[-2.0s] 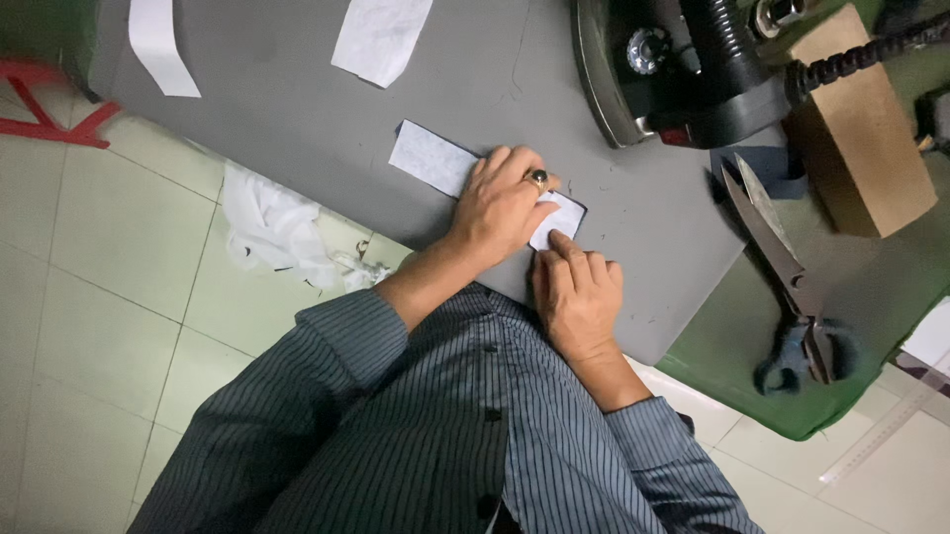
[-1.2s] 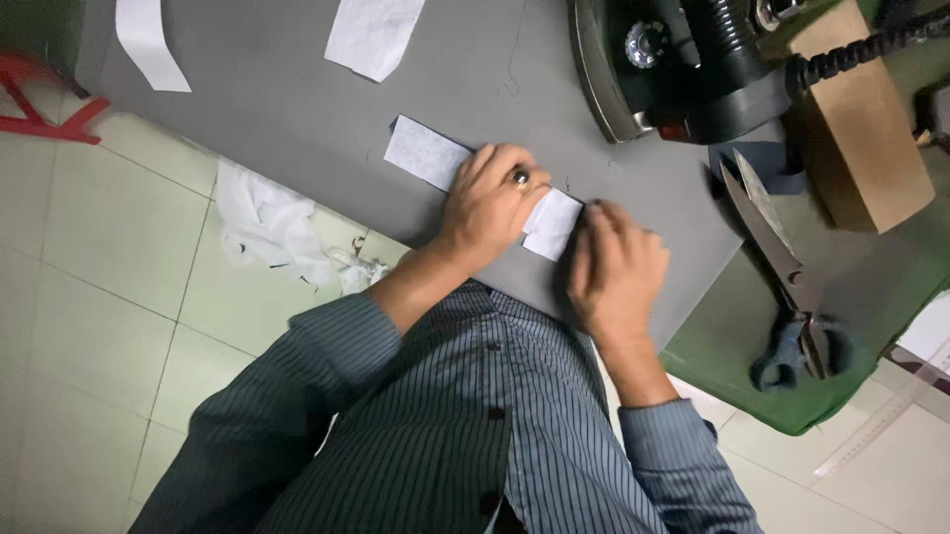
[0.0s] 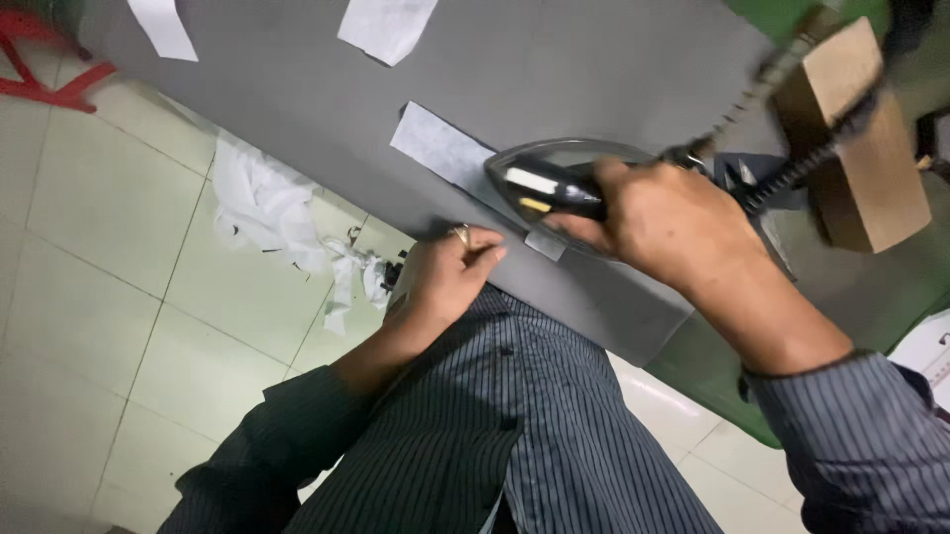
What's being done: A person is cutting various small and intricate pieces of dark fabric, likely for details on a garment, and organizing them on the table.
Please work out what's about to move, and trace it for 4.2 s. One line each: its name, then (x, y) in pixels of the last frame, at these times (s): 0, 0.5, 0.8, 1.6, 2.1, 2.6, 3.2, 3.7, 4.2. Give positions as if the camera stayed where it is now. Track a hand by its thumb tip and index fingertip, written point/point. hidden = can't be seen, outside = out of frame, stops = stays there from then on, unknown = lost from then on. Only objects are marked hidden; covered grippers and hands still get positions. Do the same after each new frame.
steam iron: (591, 193) (566, 195) (579, 193) (569, 193) (570, 192) (586, 170) outside (667, 23) (676, 11)
curved dark fabric piece with white backing: (463, 160) (463, 160) (463, 160) (463, 160) (463, 160) (463, 160) (499, 186) (475, 124) (430, 120)
white interfacing sheet: (386, 27) (386, 27) (386, 27) outside hidden hidden outside stops
left hand: (501, 256)/(499, 243) (502, 266)/(502, 269) (462, 206)/(448, 155) (409, 18)/outside outside outside (497, 200)/(497, 164) (471, 141)/(476, 114) (396, 129)/(429, 108)
right hand: (549, 231)/(608, 200) (520, 224)/(573, 188) (532, 225)/(592, 196) (528, 219)/(596, 199) (522, 214)/(586, 208) (534, 189)/(597, 190) outside (673, 72)/(692, 70) (722, 163)/(796, 125)

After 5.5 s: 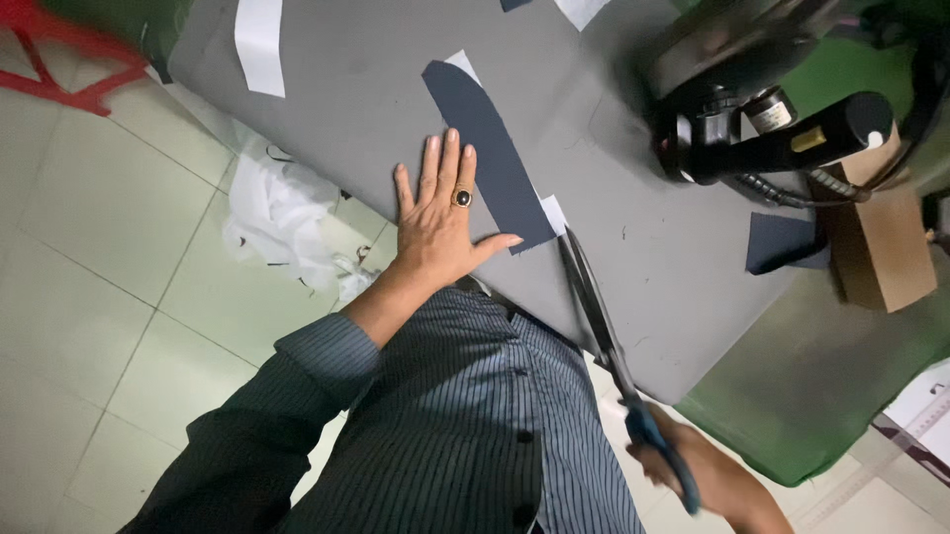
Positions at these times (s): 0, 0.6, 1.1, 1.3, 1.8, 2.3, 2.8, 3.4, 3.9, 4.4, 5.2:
large tailor's scissors: (612, 356) (588, 335) (592, 338) (593, 334) (584, 318) (632, 328) (595, 328) (550, 262) (573, 241) (611, 222) (763, 398)
curved dark fabric piece with white backing: (491, 157) (488, 157) (485, 156) (486, 156) (487, 156) (487, 158) (484, 211) (481, 214) (477, 214) (475, 215) (491, 202)
left hand: (518, 242)/(467, 149) (517, 234)/(467, 152) (518, 235)/(468, 151) (518, 234)/(468, 151) (518, 236)/(468, 151) (517, 248)/(519, 229) (483, 229)/(463, 177) (485, 193)/(459, 122) (483, 194)/(466, 128) (483, 192)/(466, 125) (542, 224)/(555, 222)
right hand: (630, 447)/(617, 425) (600, 407)/(601, 367) (610, 418)/(623, 411) (609, 416)/(610, 402) (592, 397)/(603, 387) (626, 401)/(631, 400) (607, 410)/(586, 379) (575, 345)/(580, 337) (609, 336)/(617, 315) (644, 291)/(646, 284) (693, 444)/(705, 445)

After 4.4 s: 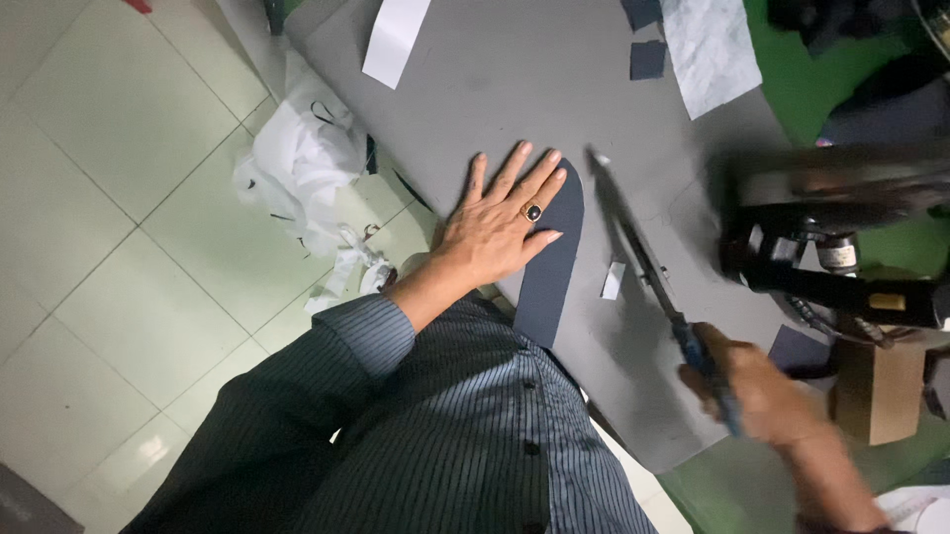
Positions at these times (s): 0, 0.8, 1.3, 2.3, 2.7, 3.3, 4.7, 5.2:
steam iron: (828, 234) (828, 234) (828, 234) (828, 234) (828, 234) (822, 245) (609, 239) (671, 314)
large tailor's scissors: (668, 300) (760, 499) (788, 499) (860, 492) stops
curved dark fabric piece with white backing: (552, 260) (571, 253) (571, 253) (670, 297) (620, 288) (611, 261) hidden (586, 246)
small white interfacing offcut: (613, 280) (613, 288) (595, 137) (461, 82) stops
left hand: (559, 236)/(564, 170) (600, 280)/(612, 282) (580, 130)/(576, 128) (662, 280)/(682, 279) (552, 248)/(571, 256) (536, 205)/(579, 183) (528, 206)/(540, 162) (569, 212)/(562, 185)
right hand: (681, 373)/(683, 366) (670, 516)/(678, 518) (712, 474)/(727, 506) (693, 338)/(695, 323) (718, 451)/(756, 449) (814, 265)/(855, 274) (594, 215)/(617, 216) (684, 308)/(707, 308)

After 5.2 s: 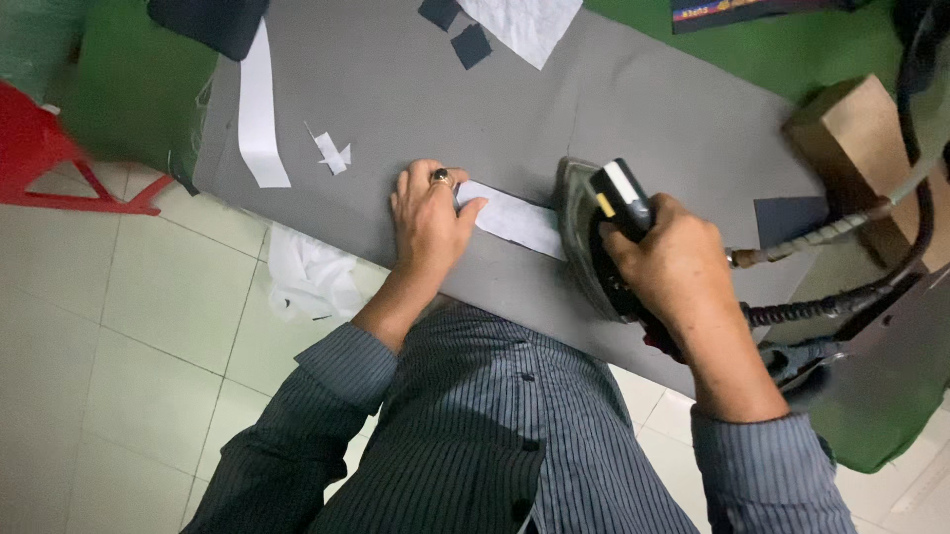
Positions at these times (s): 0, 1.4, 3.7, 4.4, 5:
steam iron: (620, 245) (693, 306) (525, 200) (537, 224) (606, 294)
left hand: (482, 203)/(461, 184) (574, 365)/(580, 342) outside (464, 190)/(453, 160) (667, 126)/(678, 96)
right hand: (613, 236)/(644, 223) (715, 267)/(715, 277) (484, 155)/(535, 172) (490, 193)/(541, 200) (553, 306)/(604, 303)

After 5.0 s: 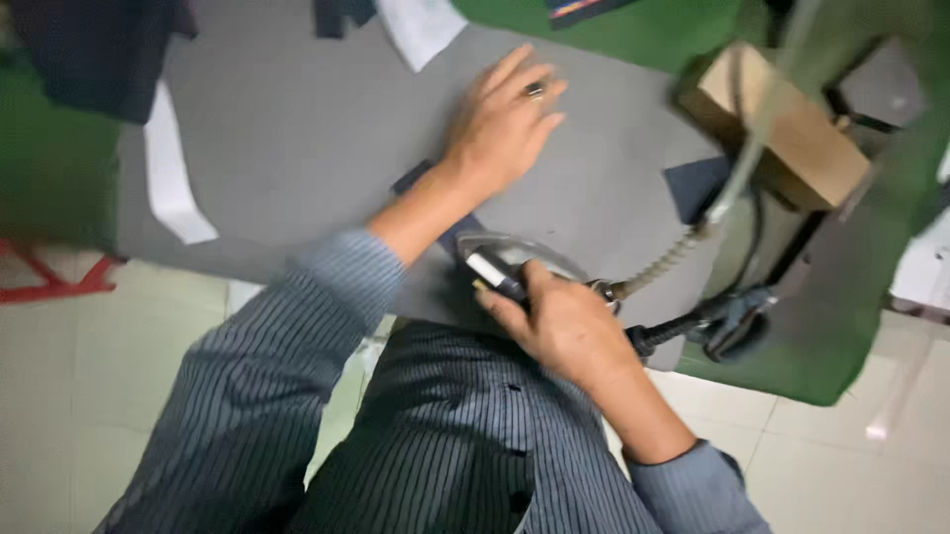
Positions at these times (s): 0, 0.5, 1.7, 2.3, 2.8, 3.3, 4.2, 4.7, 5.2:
steam iron: (534, 285) (591, 317) (625, 290) (664, 131) (669, 146) (674, 132) stops
curved dark fabric piece with white backing: (445, 215) (445, 215) (445, 215) (445, 215) (445, 215) (445, 215) (496, 243) (821, 370) hidden
wooden pressing block: (775, 128) (775, 125) (469, 225) (500, 260) (515, 270) (405, 176) (275, 61) stops
left hand: (561, 117)/(564, 88) (760, 131)/(786, 106) (463, 244)/(500, 217) (501, 268)/(525, 259) (514, 278)/(543, 268) (387, 216)/(437, 163) (485, 260)/(502, 277) (535, 235)/(529, 231) (450, 140)/(442, 143)
right hand: (480, 306)/(533, 293) (531, 352)/(559, 339) (614, 278)/(649, 267) (670, 132)/(706, 140) (661, 180)/(692, 177) (557, 279)/(569, 266) (521, 295)/(524, 286) (894, 385)/(881, 383) unknown

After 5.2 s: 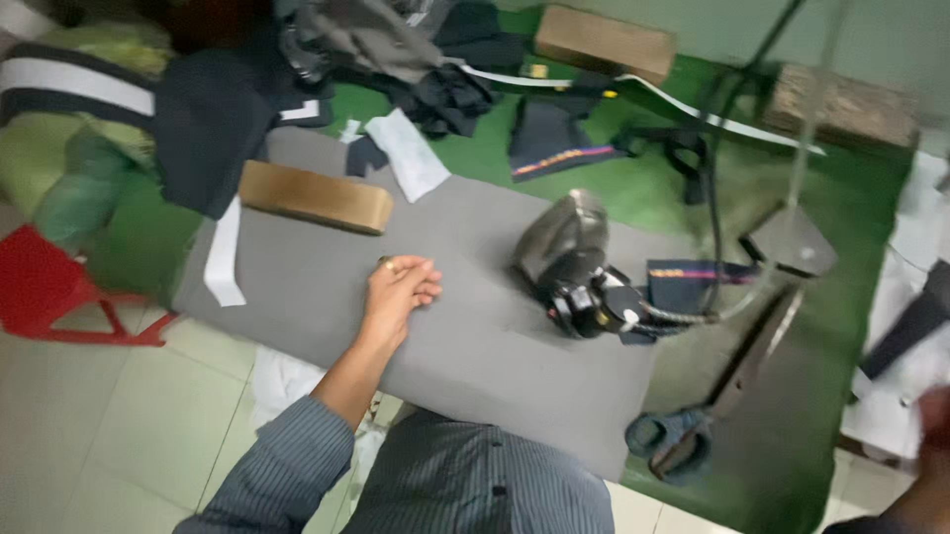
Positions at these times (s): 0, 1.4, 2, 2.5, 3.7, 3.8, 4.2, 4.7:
steam iron: (572, 270) (665, 202) (703, 187) (713, 198) stops
long dark fabric strip with colored selvedge: (557, 136) (506, 218) (494, 214) (469, 203) (504, 344) (498, 344) (440, 367) (362, 295)
left hand: (429, 263)/(425, 265) (424, 344)/(411, 325) (415, 347)/(415, 328) (432, 351)/(441, 326) (354, 342)/(377, 305) (347, 332)/(371, 296) (256, 287)/(260, 275) (212, 276)/(219, 248)

